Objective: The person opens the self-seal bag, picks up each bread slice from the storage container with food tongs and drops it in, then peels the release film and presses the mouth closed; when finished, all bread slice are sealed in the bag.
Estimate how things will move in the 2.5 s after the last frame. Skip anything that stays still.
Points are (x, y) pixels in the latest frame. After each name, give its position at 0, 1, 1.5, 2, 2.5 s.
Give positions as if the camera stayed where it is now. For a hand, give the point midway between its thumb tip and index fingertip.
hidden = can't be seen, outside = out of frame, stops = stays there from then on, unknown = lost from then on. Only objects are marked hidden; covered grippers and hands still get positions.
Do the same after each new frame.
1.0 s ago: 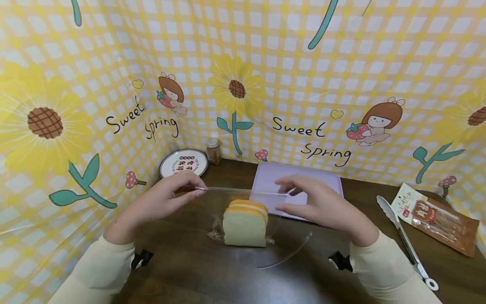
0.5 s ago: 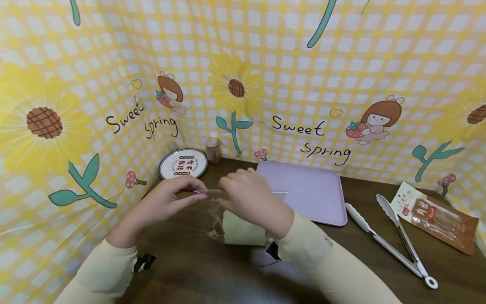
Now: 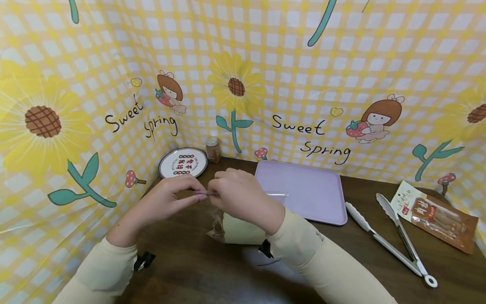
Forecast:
clear self-seal bag with bread slices: (241, 223) (242, 221) (238, 220) (232, 220) (206, 242)
left hand: (197, 197) (195, 199) (189, 198) (178, 199) (158, 199)
right hand: (206, 196) (232, 204) (259, 204) (263, 210) (240, 214)

